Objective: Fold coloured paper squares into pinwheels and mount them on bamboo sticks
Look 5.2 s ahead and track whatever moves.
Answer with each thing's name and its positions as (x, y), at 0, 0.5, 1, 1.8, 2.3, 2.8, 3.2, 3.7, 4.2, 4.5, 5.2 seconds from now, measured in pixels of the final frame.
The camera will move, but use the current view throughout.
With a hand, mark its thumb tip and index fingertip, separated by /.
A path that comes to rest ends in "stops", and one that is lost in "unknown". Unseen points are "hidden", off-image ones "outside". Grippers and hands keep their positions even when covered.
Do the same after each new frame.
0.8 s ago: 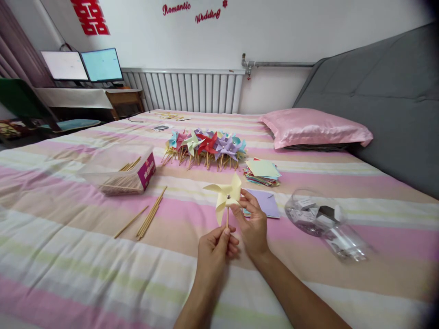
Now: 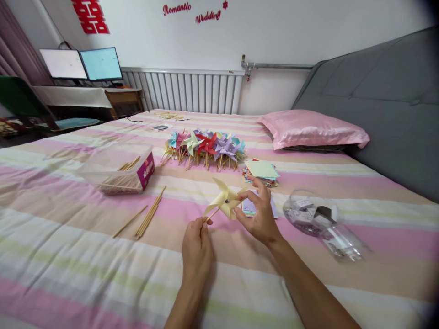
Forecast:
pale yellow paper pinwheel on a stick: (226, 200) (227, 199) (215, 191) (216, 192) (225, 196) (233, 200) (233, 201) (222, 196) (224, 194) (228, 195) (222, 192)
left hand: (205, 223)/(212, 223) (206, 222)/(214, 223) (222, 222)/(224, 225) (227, 226)/(227, 231) (230, 229)/(231, 232) (231, 233)/(234, 239) (231, 234)/(235, 239) (227, 227)/(228, 230) (229, 226)/(230, 229) (231, 228)/(232, 231) (227, 224)/(228, 226)
right hand: (237, 208)/(237, 202) (235, 204)/(239, 203) (231, 212)/(228, 201) (221, 230)/(214, 204) (237, 199)/(239, 189) (236, 201)/(233, 197) (236, 201)/(234, 198) (236, 200)/(231, 194) (235, 201)/(236, 209) (241, 196)/(242, 207) (246, 193)/(239, 197)

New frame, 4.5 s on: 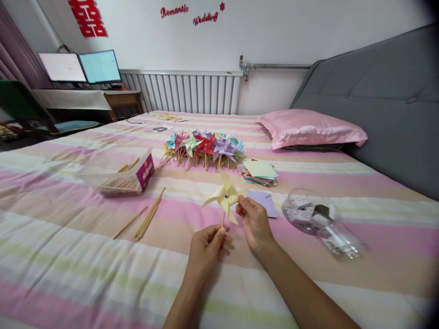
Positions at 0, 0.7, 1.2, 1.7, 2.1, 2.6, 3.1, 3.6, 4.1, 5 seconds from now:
pale yellow paper pinwheel on a stick: (226, 196) (221, 193) (224, 195) (226, 196) (233, 200) (231, 198) (222, 194) (229, 197) (232, 199) (214, 193)
left hand: (230, 228)/(230, 231) (226, 224)/(227, 226) (229, 226)/(229, 229) (230, 227)/(230, 230) (232, 231)/(234, 234) (232, 229)/(232, 231) (228, 225)/(228, 227) (232, 229)/(232, 232) (232, 230)/(233, 233) (221, 223)/(222, 224)
right hand: (239, 196)/(241, 207) (244, 193)/(237, 197) (244, 195)/(243, 202) (240, 198)/(234, 195) (236, 201)/(234, 199) (235, 200)/(232, 200) (237, 199)/(238, 205) (246, 193)/(242, 201) (236, 198)/(235, 197) (230, 201)/(229, 196)

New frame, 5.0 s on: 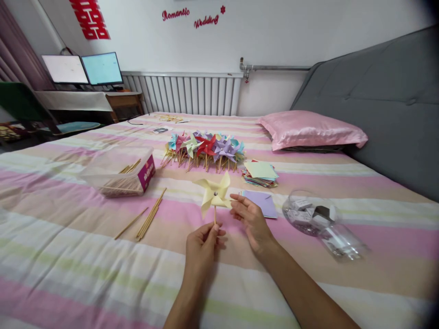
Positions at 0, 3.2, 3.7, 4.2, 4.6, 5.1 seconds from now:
pale yellow paper pinwheel on a stick: (215, 194) hidden hidden (182, 146) stops

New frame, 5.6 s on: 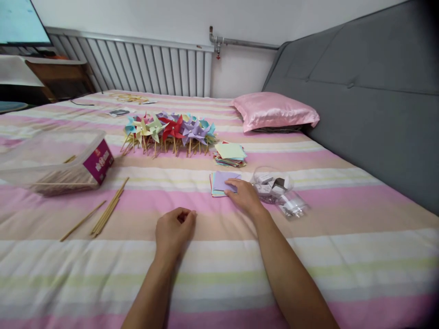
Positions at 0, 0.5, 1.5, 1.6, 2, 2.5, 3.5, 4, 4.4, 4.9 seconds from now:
purple paper square: (226, 181) (230, 173) (190, 214) (191, 216) (186, 212) (195, 217) (192, 205) (193, 205) (190, 206) (187, 209)
left hand: (193, 212)/(192, 218) (192, 210)/(192, 215) (191, 221)/(189, 200) (191, 224)/(188, 204) (190, 221)/(171, 205) (179, 207)/(171, 197) (195, 219)/(183, 202) (184, 211)/(175, 198) (171, 205)/(168, 198) (172, 205)/(174, 203)
right hand: (226, 191)/(224, 183) (239, 177)/(232, 173) (183, 224)/(183, 198) (182, 226)/(184, 202) (185, 221)/(188, 200) (200, 201)/(199, 192) (195, 207)/(195, 193) (207, 201)/(210, 197) (202, 204)/(203, 195) (200, 202)/(199, 194)

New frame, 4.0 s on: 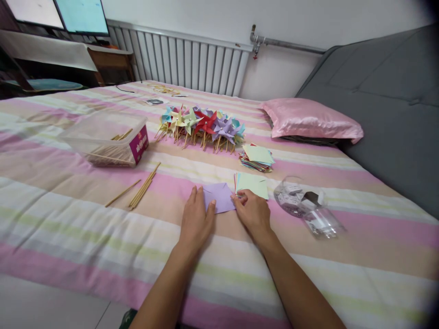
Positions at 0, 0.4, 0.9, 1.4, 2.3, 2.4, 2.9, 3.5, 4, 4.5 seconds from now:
purple paper square: (217, 197) (215, 198) (215, 200) (213, 207) (219, 193) (214, 194) (211, 206) (213, 210) stops
left hand: (213, 201)/(204, 187) (202, 192)/(198, 185) (207, 192)/(207, 191) (211, 195)/(210, 194) (200, 187)/(206, 187) (199, 187)/(205, 185) (210, 199)/(211, 198) (216, 202)/(217, 205) (217, 205)/(218, 207) (219, 209)/(218, 205)
right hand: (233, 196)/(236, 193) (229, 197)/(230, 189) (231, 195)/(229, 187) (237, 196)/(225, 187) (235, 196)/(230, 190) (234, 198)/(226, 193) (228, 210)/(222, 210) (225, 224)/(223, 220) (220, 215)/(224, 220) (221, 214)/(228, 218)

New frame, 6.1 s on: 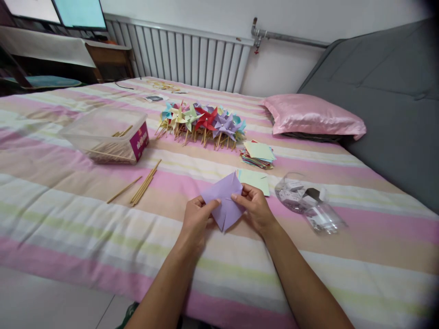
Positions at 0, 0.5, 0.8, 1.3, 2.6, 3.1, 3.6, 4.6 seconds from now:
purple paper square: (224, 201) (222, 204) (223, 205) (203, 192) (213, 194) stops
left hand: (226, 199)/(223, 198) (228, 201)/(223, 197) (228, 201)/(224, 197) (203, 190)/(200, 186) (218, 195)/(216, 197) (221, 195)/(217, 197) (218, 195)/(216, 197) (221, 194)/(219, 194)
right hand: (231, 196)/(229, 189) (228, 200)/(227, 191) (232, 195)/(232, 186) (233, 204)/(226, 194) (222, 198)/(224, 206) (222, 198)/(225, 207) (223, 199)/(225, 208) (224, 199)/(230, 185)

